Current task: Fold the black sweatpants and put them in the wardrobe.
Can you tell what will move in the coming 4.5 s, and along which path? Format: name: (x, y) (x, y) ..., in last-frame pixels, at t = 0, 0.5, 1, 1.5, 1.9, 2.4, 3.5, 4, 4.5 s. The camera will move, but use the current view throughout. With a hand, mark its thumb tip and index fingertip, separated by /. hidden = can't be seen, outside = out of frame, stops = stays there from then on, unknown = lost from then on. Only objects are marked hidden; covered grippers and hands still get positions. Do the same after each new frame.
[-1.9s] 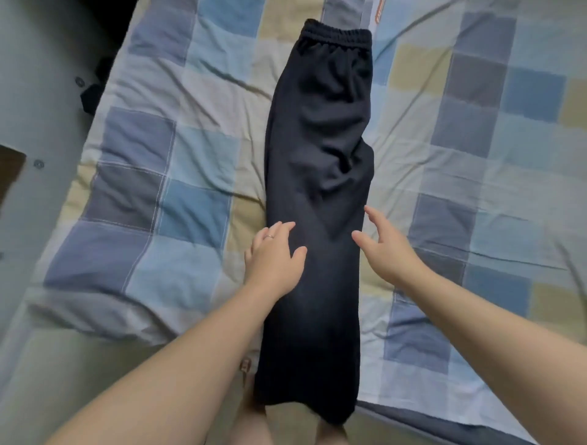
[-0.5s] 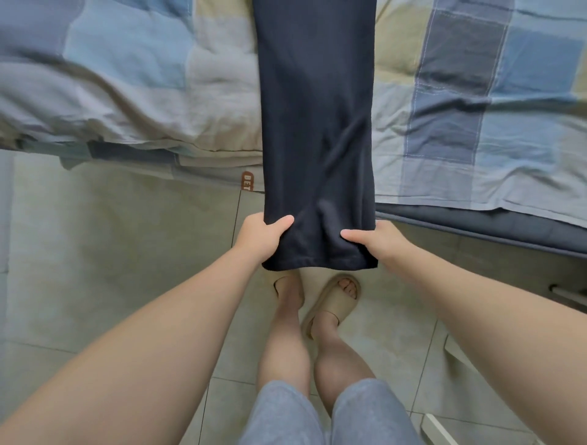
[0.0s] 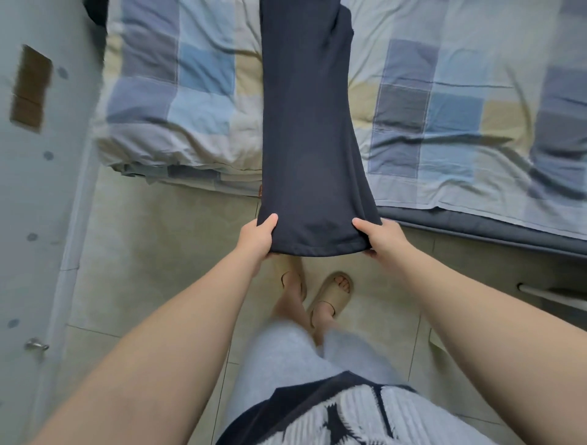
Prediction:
black sweatpants: (307, 92) (329, 154) (333, 159) (315, 69) (314, 23) (315, 54) (318, 55) (312, 73) (307, 110)
left hand: (275, 214)/(276, 217) (283, 308)/(285, 310) (268, 240)/(270, 247) (252, 20)/(262, 42) outside outside (299, 105)/(281, 105) (284, 126)/(271, 132) (270, 165)/(264, 170)
right hand: (352, 220)/(354, 221) (385, 318)/(387, 319) (397, 244)/(400, 242) (414, 18)/(412, 33) outside outside (340, 120)/(347, 138) (344, 142)/(347, 145) (349, 172)/(352, 177)

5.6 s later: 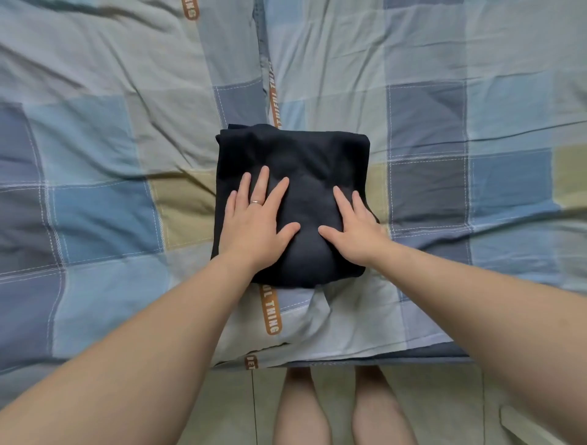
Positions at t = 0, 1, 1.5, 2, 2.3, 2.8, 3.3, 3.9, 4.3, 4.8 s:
black sweatpants: (295, 204) (308, 210) (362, 296) hidden hidden hidden hidden hidden hidden hidden
left hand: (298, 221)/(284, 177) (289, 208)/(291, 222) (312, 282)/(337, 295) outside unknown
right hand: (319, 228)/(334, 188) (361, 207)/(349, 217) (431, 266)/(391, 297) unknown

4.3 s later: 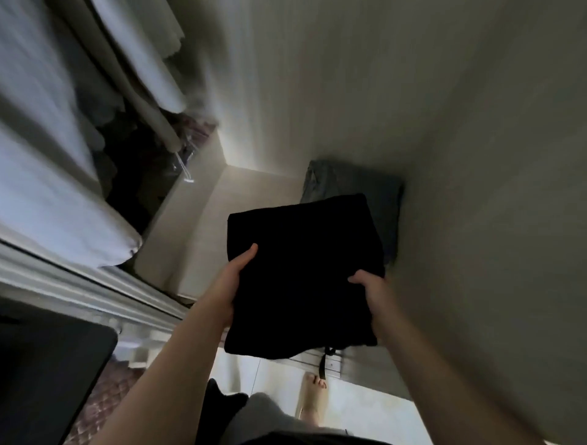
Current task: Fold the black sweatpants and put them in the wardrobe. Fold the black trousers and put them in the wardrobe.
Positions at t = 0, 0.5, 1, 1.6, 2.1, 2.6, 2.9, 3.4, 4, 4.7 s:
black sweatpants: (303, 275) (333, 212) (357, 190) (353, 201) (359, 202) (359, 202) (359, 202) (359, 202) (359, 202) hidden
black trousers: (220, 408) (220, 408) (220, 408) (220, 408) (220, 408) (220, 408) (220, 408) (220, 408) outside hidden
left hand: (261, 246)/(278, 260) (304, 193)/(303, 198) (338, 188)/(336, 162) (343, 196)/(341, 175) (318, 266)/(310, 244) (278, 293)/(260, 265) (252, 390)/(233, 356) outside outside unknown
right hand: (347, 280)/(348, 274) (368, 228)/(375, 213) (370, 205)/(391, 174) (356, 208)/(370, 187) (342, 261)/(352, 248) (308, 301)/(313, 269) (280, 379)/(267, 341) outside outside unknown

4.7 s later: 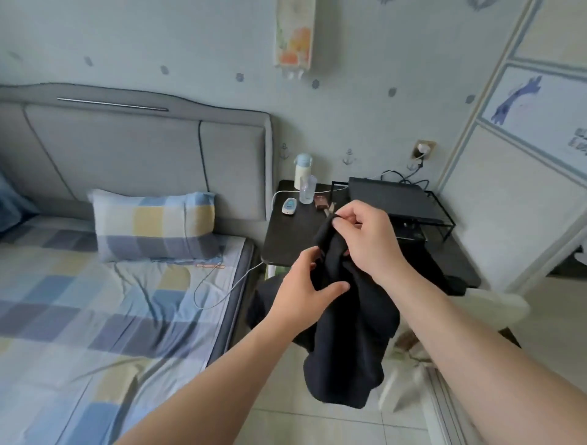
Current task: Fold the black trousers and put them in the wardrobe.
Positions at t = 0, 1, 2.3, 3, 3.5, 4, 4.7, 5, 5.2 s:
black trousers: (349, 317) outside outside outside outside outside outside outside outside
left hand: (348, 283)/(322, 247) outside outside outside outside outside outside outside outside
right hand: (336, 220)/(334, 224) (4, 380)/outside outside outside outside outside outside outside outside

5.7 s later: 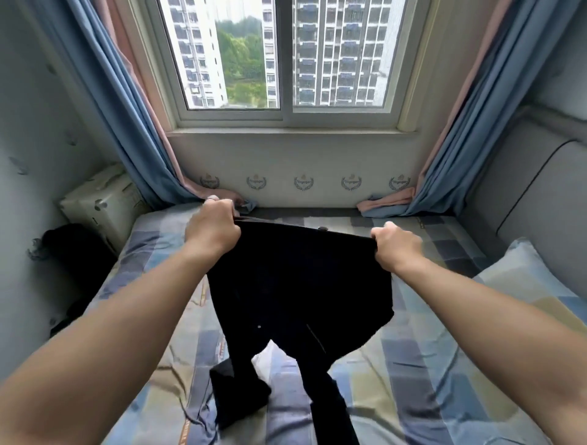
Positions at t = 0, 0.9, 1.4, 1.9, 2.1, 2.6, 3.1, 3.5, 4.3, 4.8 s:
black trousers: (298, 303) (284, 128) (276, 52) (271, 45) (276, 86) (281, 192) (283, 139) (306, 133) (292, 135) (321, 149)
left hand: (226, 223)/(232, 219) outside outside outside outside (184, 67)/(194, 93) outside outside outside outside
right hand: (383, 243)/(378, 245) outside outside outside outside (364, 66)/(361, 66) outside outside outside outside

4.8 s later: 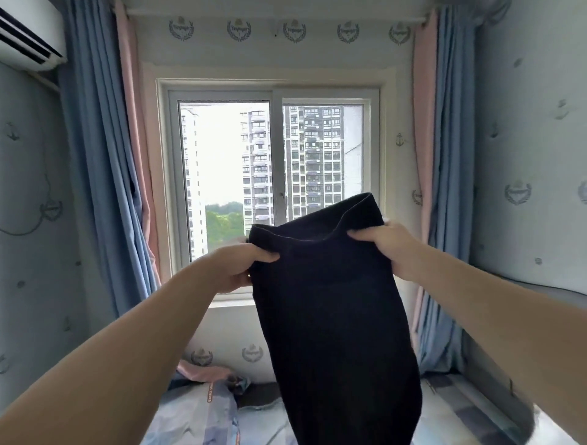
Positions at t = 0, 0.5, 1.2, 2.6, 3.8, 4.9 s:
black trousers: (338, 335) (358, 376) outside outside outside outside
left hand: (278, 264)/(281, 252) (272, 263)/(260, 225) outside outside outside outside
right hand: (347, 237)/(346, 232) (433, 239)/(432, 227) outside outside outside outside

